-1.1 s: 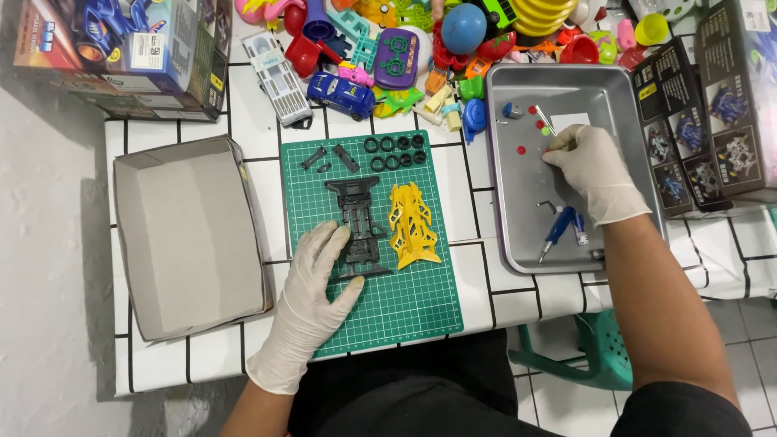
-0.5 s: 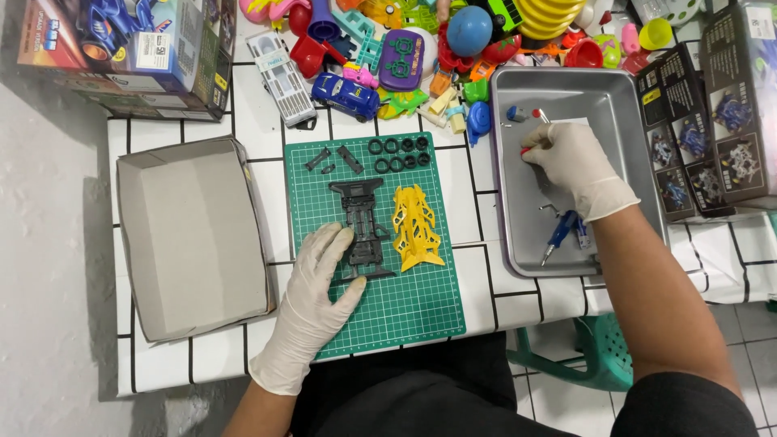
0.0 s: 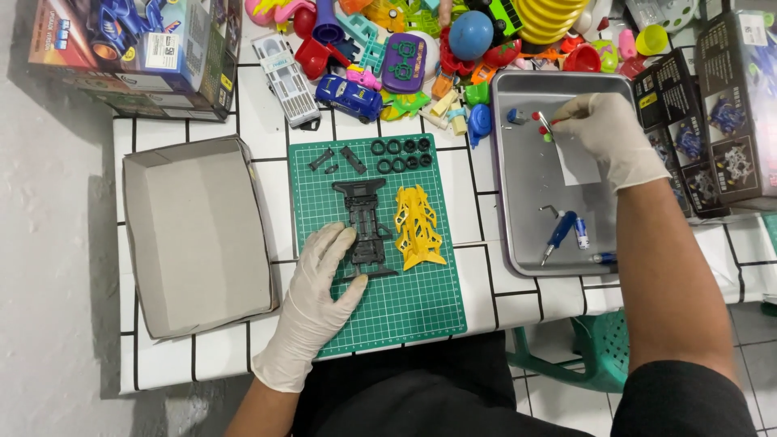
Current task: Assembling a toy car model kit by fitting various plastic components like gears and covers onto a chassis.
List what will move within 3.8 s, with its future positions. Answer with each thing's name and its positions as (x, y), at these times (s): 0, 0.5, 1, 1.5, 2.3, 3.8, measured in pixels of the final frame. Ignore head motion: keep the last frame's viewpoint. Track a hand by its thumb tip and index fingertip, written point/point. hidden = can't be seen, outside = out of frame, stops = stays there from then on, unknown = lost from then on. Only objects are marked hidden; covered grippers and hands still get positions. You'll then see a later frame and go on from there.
right hand: (554, 128)/(555, 122) (549, 135)/(546, 126) (545, 140)/(541, 126) (546, 136)/(545, 124) (536, 128)/(535, 115) (541, 126)/(538, 117)

